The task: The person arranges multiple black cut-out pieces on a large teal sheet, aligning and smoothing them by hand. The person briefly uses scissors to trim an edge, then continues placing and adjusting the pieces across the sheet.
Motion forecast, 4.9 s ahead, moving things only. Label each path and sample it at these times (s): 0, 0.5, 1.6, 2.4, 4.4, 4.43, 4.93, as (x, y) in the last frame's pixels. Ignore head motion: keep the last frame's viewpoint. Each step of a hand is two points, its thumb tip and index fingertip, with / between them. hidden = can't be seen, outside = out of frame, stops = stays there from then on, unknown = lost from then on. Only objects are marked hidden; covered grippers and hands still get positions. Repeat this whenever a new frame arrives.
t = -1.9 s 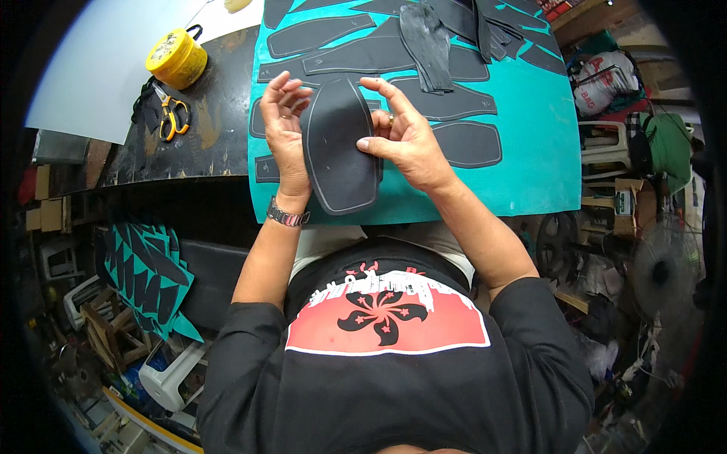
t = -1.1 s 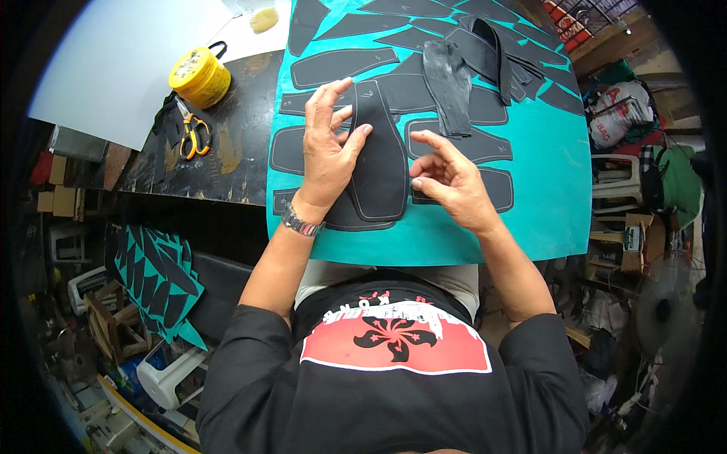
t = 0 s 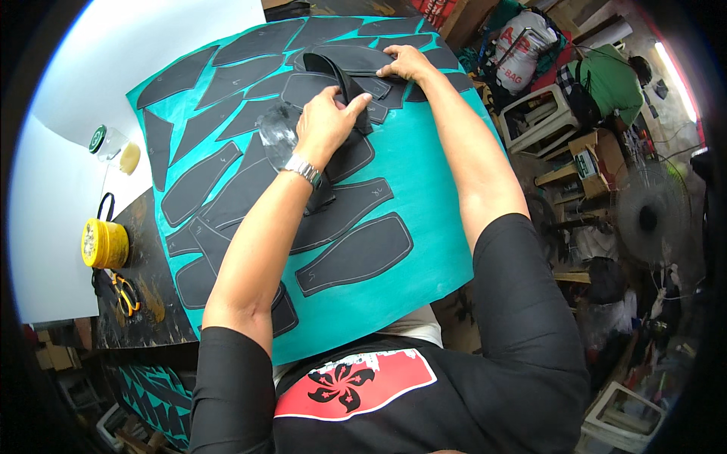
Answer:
black cut-out piece with white outline: hidden hidden hidden hidden (379, 66) (379, 66) (357, 69)
black cut-out with grey glue streaks: (341, 82) (293, 120) (325, 186) stops
left hand: (363, 101)/(335, 96) (279, 137)/(278, 129) (356, 136)/(360, 109) (379, 97)/(367, 82) (342, 77)/(331, 79) (341, 77)/(331, 78) (335, 82)/(342, 75)
right hand: (378, 75)/(385, 50) (419, 80)/(425, 75) (402, 92)/(402, 81) (409, 97)/(410, 84) (378, 91)/(376, 88) (377, 93)/(375, 89) (370, 65)/(368, 56)

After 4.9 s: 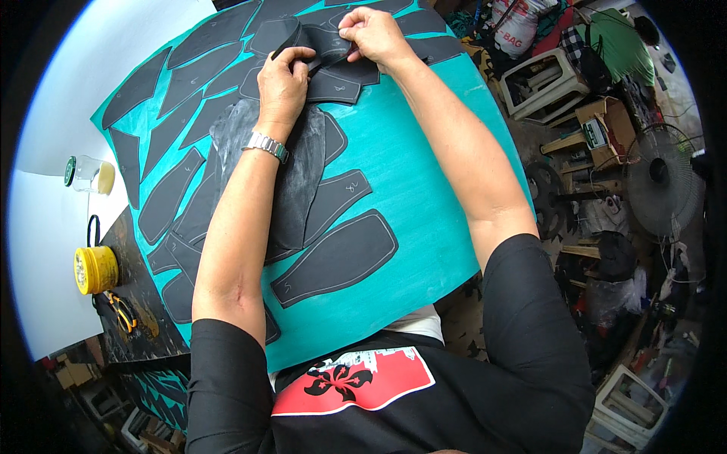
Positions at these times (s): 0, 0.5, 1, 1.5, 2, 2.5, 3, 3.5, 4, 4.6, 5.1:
black cut-out piece with white outline: (327, 43) (339, 98) (368, 233) (310, 321) (320, 339) (343, 307) (348, 302) (349, 303) (354, 300) (352, 299) (359, 288)
left hand: (301, 62)/(309, 52) (298, 63)/(278, 28) (349, 271)/(342, 230) (301, 330)/(290, 306) (331, 341)/(323, 320) (302, 327)/(275, 298) (304, 317)/(272, 290) (306, 321)/(279, 298) (306, 316)/(283, 294) (304, 315)/(285, 297) (297, 342)/(298, 322)
right hand: (341, 37)/(339, 28) outside (429, 167)/(429, 147) (340, 348)/(328, 326) (335, 336)/(321, 309) (393, 289)/(397, 260) (401, 282)/(406, 252) (407, 282)/(413, 251) (406, 278)/(413, 249) (409, 279)/(417, 251) (333, 344)/(307, 312)

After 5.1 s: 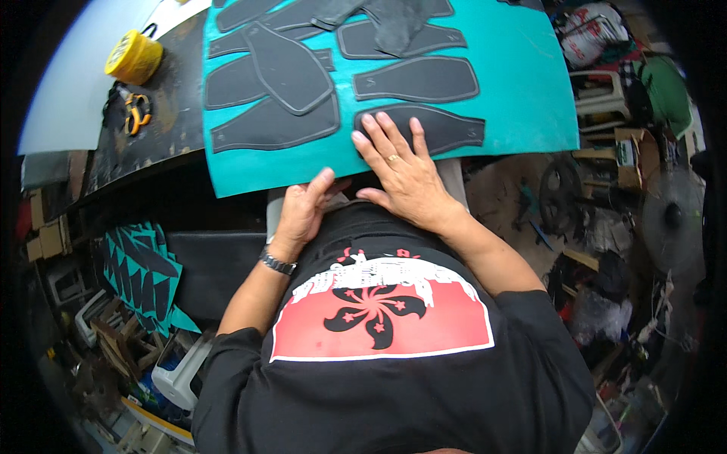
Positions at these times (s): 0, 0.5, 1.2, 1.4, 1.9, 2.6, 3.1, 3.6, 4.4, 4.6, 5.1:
black cut-out piece with white outline: (290, 68) (290, 68) (290, 68) (282, 57) (275, 48) (482, 97) (495, 96) (535, 62) (526, 52) (536, 50) (540, 40)
black cut-out piece with white outline: (423, 129) (417, 122) (402, 135) stops
black cut-out with grey glue streaks: (400, 23) (400, 23) (400, 23) (400, 23) (400, 23) (400, 23) (400, 23) (400, 23) (400, 23) (420, 12) (417, 9)
left hand: (332, 173)/(338, 158) (315, 140)/(333, 134) (311, 166)/(320, 157) (294, 160)/(304, 151) (250, 158)/(256, 148) (221, 158)/(229, 149) (279, 219)/(289, 213) (452, 71)/(457, 48) outside outside outside
right hand: (367, 193)/(364, 132) (442, 151)/(436, 110) (326, 101)/(311, 78) (324, 102)/(310, 83) (325, 79)/(314, 70) (532, 71)/(525, 62) (520, 101)/(534, 66) (549, 67)/(562, 37) (562, 53)/(567, 44) (573, 57)/(580, 49) (576, 48)/(583, 40)

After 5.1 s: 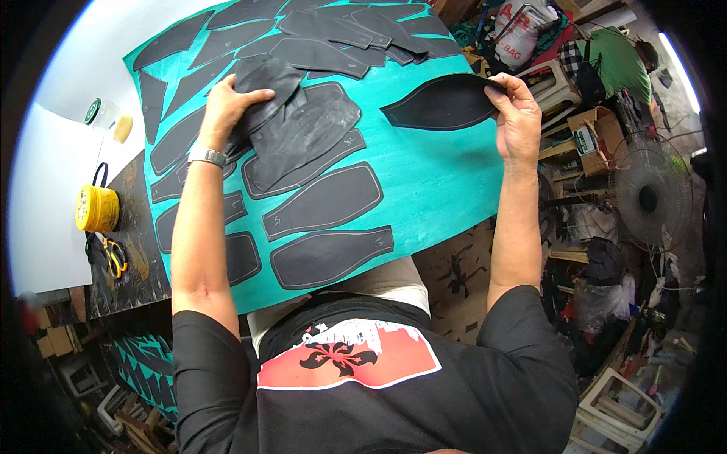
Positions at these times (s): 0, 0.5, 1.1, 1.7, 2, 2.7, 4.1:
black cut-out piece with white outline: (443, 103) (441, 107) (369, 110) hidden hidden hidden hidden
black cut-out with grey glue streaks: (304, 133) (288, 114) stops
small stack of glue-streaked black cut-outs: (261, 89) (216, 97) (203, 103) (183, 114) stops
black cut-out piece with white outline: hidden hidden hidden (321, 28) (324, 18) (396, 32) (479, 120)
left hand: (275, 94)/(258, 84) (218, 85)/(212, 77) (221, 77)/(197, 60) (191, 123)/(170, 98) (345, 120)/(343, 89) (310, 58)/(273, 41) (283, 54)/(279, 20)
right hand: (488, 89)/(494, 75) (497, 89)/(501, 75) (419, 73)/(418, 53) (353, 46)/(365, 34) (337, 23)/(344, 12) (451, 15)/(457, 1) (490, 101)/(485, 86)

